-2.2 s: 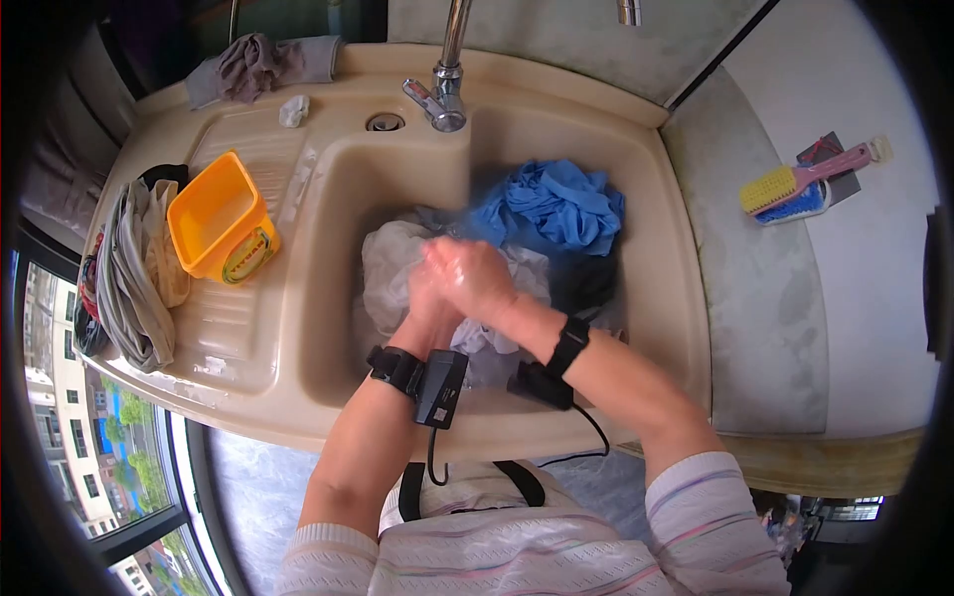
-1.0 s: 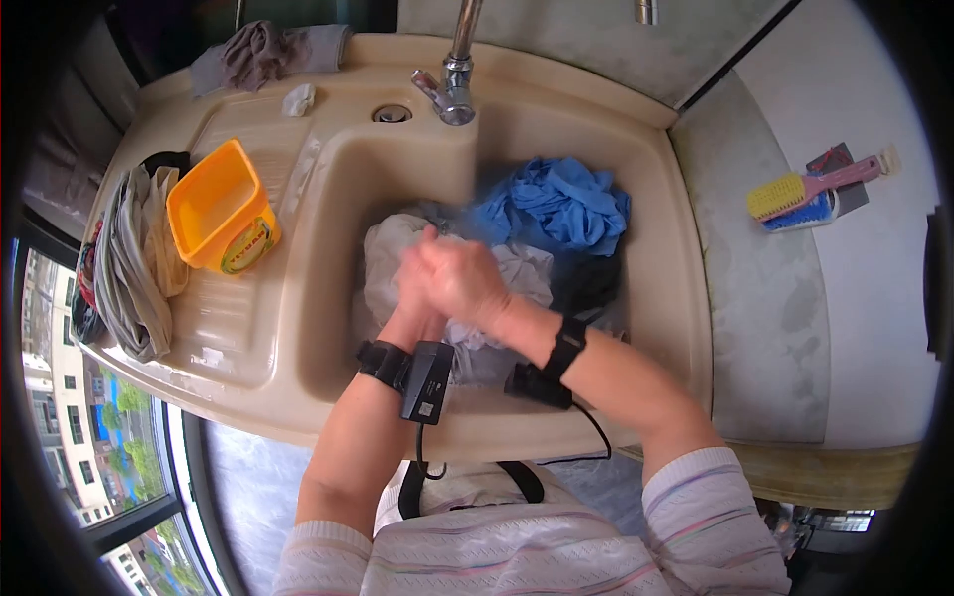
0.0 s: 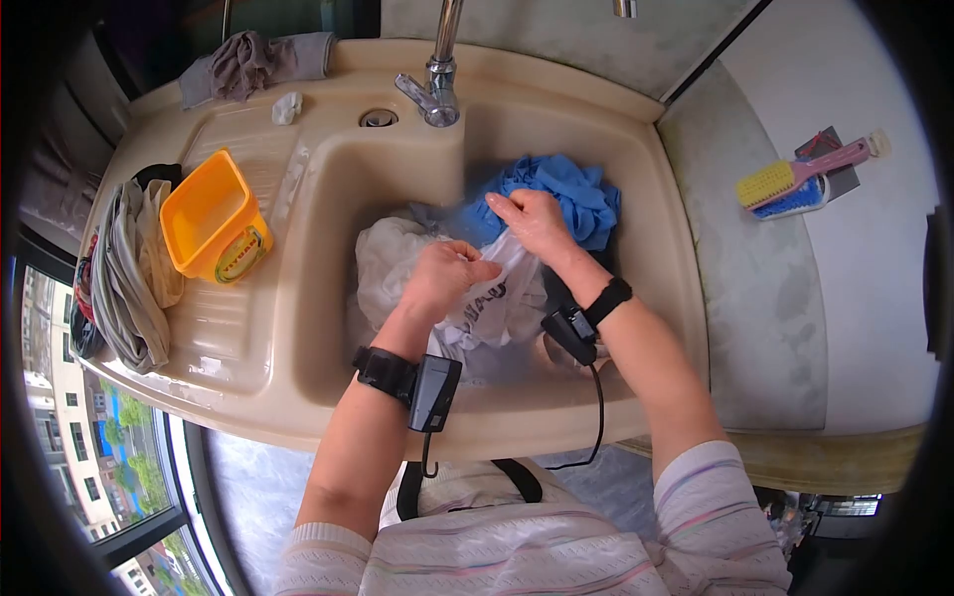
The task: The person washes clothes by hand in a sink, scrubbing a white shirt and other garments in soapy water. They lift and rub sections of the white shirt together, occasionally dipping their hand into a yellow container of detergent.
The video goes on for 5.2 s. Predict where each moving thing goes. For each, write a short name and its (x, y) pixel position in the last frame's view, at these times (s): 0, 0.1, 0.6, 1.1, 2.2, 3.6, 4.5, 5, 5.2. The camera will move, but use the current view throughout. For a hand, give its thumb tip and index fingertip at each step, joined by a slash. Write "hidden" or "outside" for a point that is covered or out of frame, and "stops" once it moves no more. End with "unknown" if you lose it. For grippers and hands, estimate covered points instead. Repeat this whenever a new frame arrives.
white shirt with dark lettering: (495, 298) (493, 293) (475, 302) (485, 317) (569, 260) (544, 258) (498, 283) (477, 319) (482, 324)
left hand: (488, 259)/(478, 264) (474, 259)/(467, 262) (444, 233)/(441, 235) (432, 229)/(450, 236) (516, 295)/(509, 277) (517, 264)/(506, 266) (472, 248)/(470, 240) (432, 235)/(451, 242) (436, 237)/(460, 241)
right hand: (489, 203)/(510, 222) (497, 220)/(522, 237) (478, 262)/(480, 250) (423, 242)/(433, 250) (632, 195)/(614, 174) (561, 222)/(554, 224) (538, 259)/(547, 254) (445, 251)/(454, 255) (434, 239)/(446, 248)

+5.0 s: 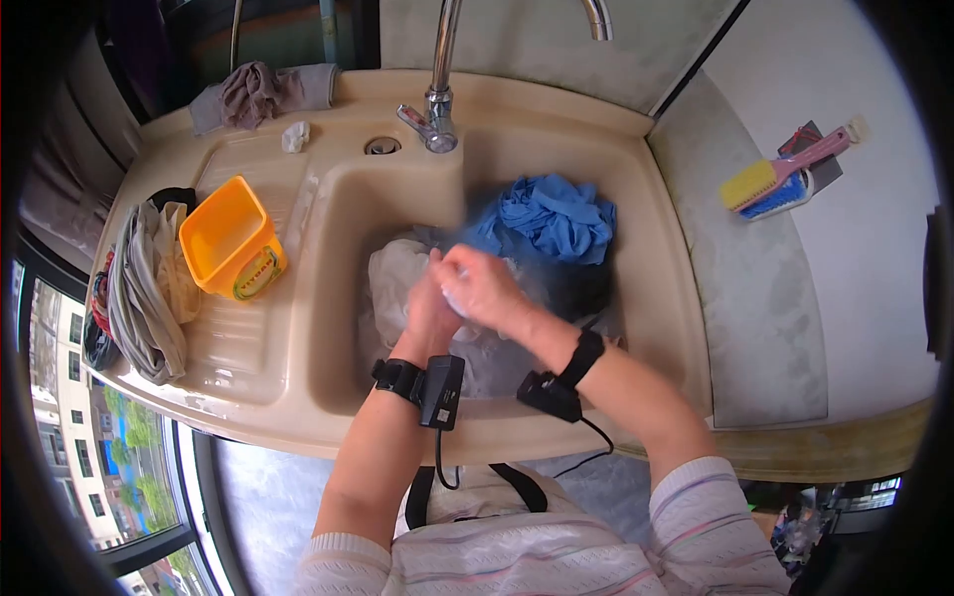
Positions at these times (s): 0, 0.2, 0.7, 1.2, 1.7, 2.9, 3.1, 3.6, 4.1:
white shirt with dark lettering: (480, 331) (486, 336) (497, 315) (490, 295) (469, 328) (501, 306) (492, 293) (509, 287) (494, 305)
left hand: (436, 254)/(454, 260) (439, 256)/(463, 259) (488, 263)/(490, 268) (468, 250)/(469, 254) (436, 244)/(452, 251) (484, 283)/(478, 278) (458, 260)/(457, 251) (426, 259)/(453, 249) (468, 246)/(483, 253)
right hand: (448, 268)/(457, 271) (438, 257)/(449, 266) (475, 251)/(490, 263) (525, 296)/(521, 287) (449, 266)/(450, 267) (487, 255)/(509, 261) (506, 269)/(518, 276) (418, 275)/(430, 275) (468, 232)/(473, 247)

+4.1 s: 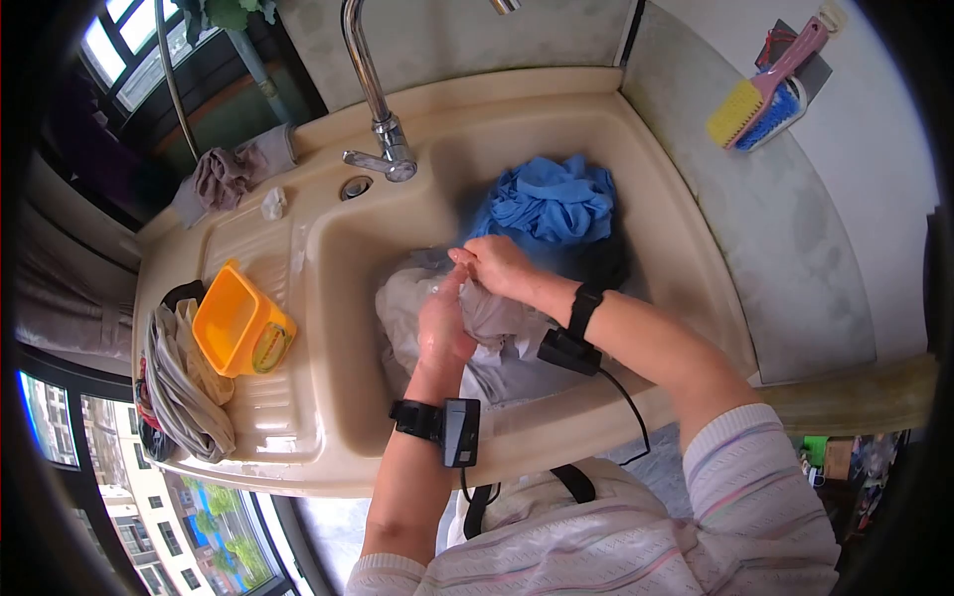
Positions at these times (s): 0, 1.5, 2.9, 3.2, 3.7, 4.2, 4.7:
white shirt with dark lettering: (496, 317) (482, 298) (520, 306) (528, 311) (517, 305) (499, 303) (485, 310)
left hand: (454, 267)/(473, 268) (428, 275)/(430, 267) (514, 287)/(491, 272) (507, 299)/(502, 290) (484, 282)/(485, 272) (471, 297)/(444, 288) (427, 271)/(442, 275)
right hand: (449, 253)/(461, 265) (490, 259)/(480, 256) (524, 293)/(516, 275) (518, 283)/(523, 277) (492, 265)/(498, 263) (529, 221)/(526, 215) (481, 271)/(470, 261)

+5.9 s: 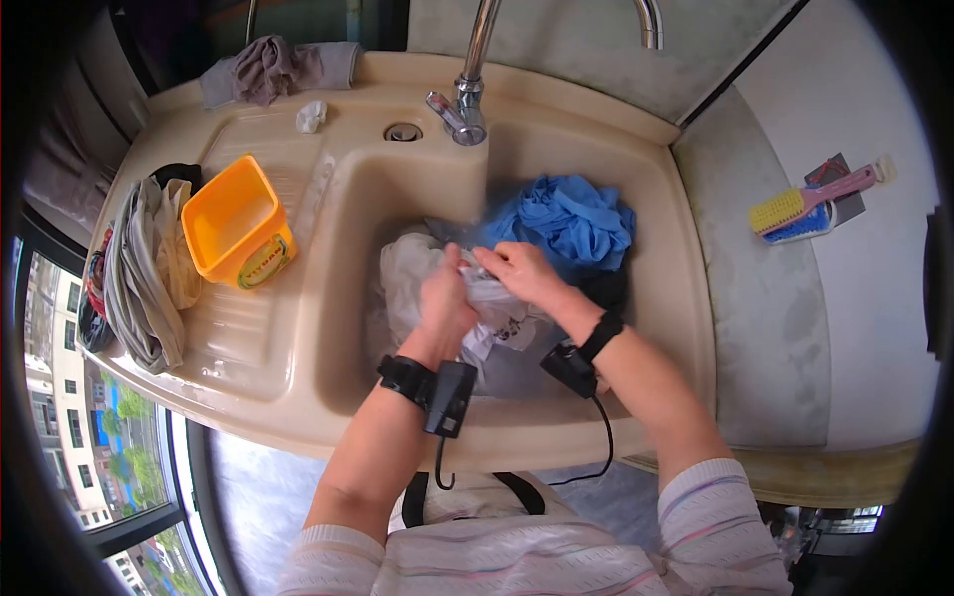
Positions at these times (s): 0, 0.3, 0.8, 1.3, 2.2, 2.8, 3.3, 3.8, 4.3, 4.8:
white shirt with dark lettering: (499, 310) (506, 291) (500, 328) (525, 296) (525, 306) (492, 343) (501, 320) (504, 295) (486, 342) (508, 291)
left hand: (452, 244)/(464, 260) (448, 243)/(462, 252) (456, 250)/(479, 251) (501, 240)/(499, 253) (496, 258)/(495, 262) (452, 265)/(468, 266) (460, 249)/(477, 262) (479, 247)/(480, 249) (462, 259)/(480, 259) (458, 234)/(477, 244)
right hand: (484, 249)/(502, 267) (512, 256)/(506, 254) (460, 252)/(472, 263) (546, 245)/(553, 250) (544, 288)/(549, 287) (441, 269)/(452, 276) (466, 246)/(473, 258) (509, 227)/(518, 247) (453, 251)/(469, 267) (527, 254)/(529, 265)

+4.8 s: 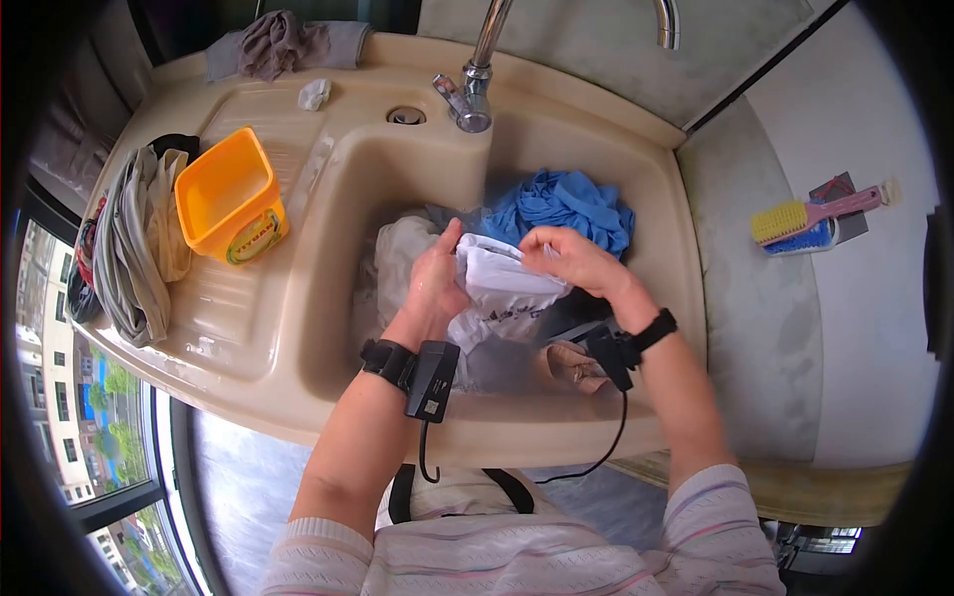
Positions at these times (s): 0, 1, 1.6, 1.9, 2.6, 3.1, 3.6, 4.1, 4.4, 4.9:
white shirt with dark lettering: (502, 283) (514, 309) (611, 262) (608, 254) (578, 246) (622, 167) (500, 243) (460, 283) (495, 239) (440, 272)
left hand: (455, 221)/(474, 233) (526, 276)/(530, 266) (510, 246)/(510, 243) (486, 215)/(484, 211) (499, 284)/(504, 247) (480, 249)/(488, 242) (406, 227)/(423, 220) (441, 282)/(444, 262) (439, 263)/(449, 257) (411, 227)/(434, 230)
right hand: (525, 246)/(526, 258) (515, 286)/(510, 261) (736, 160)/(708, 153) (768, 128)/(732, 119) (599, 144)/(587, 127) outside (595, 150)/(597, 135) (450, 241)/(443, 238) (518, 146)/(501, 159) (464, 259)/(468, 195)

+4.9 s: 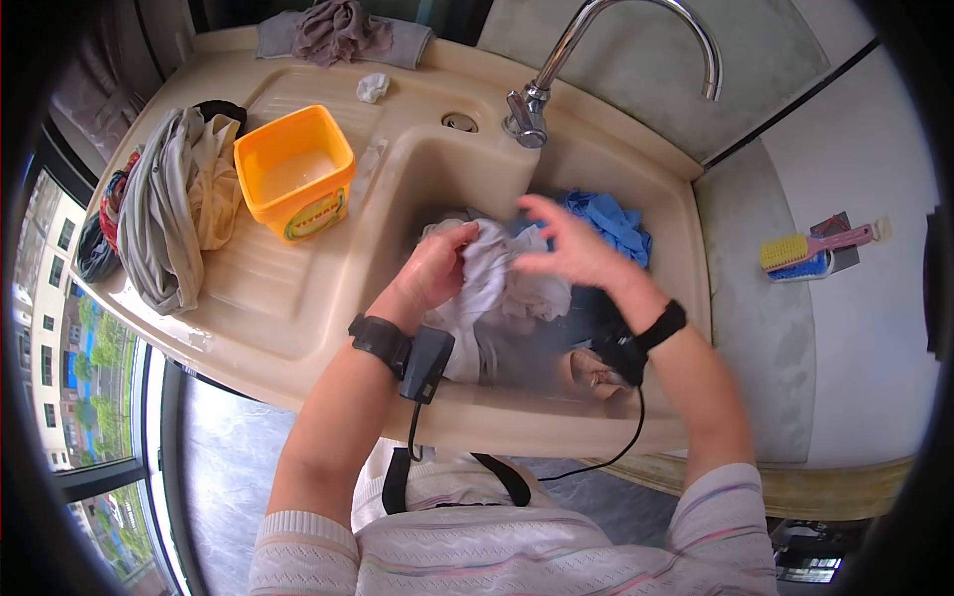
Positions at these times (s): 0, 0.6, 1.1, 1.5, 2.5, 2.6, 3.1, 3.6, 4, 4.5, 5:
white shirt with dark lettering: (495, 271) (506, 247) (488, 257) (477, 280) (487, 262) (489, 263) (481, 269) (480, 257) (497, 256) (526, 269) (544, 268)
left hand: (473, 226)/(492, 232) (454, 201)/(472, 231) (478, 227)/(486, 221) (468, 219)/(477, 213) (459, 199)/(494, 224) (467, 203)/(495, 223) (464, 220)/(481, 217) (459, 215)/(482, 213) (479, 214)/(498, 216) (496, 249)/(491, 249) (507, 227)/(519, 218)
right hand: (524, 260)/(529, 204) (515, 234)/(505, 206) (358, 169)/(343, 134) (290, 212)/(297, 198) (500, 230)/(489, 214) (509, 239)/(497, 221) (469, 228)/(465, 217) (473, 223)/(476, 205) (519, 247)/(517, 232) (553, 251)/(551, 243) (569, 235)/(562, 224)

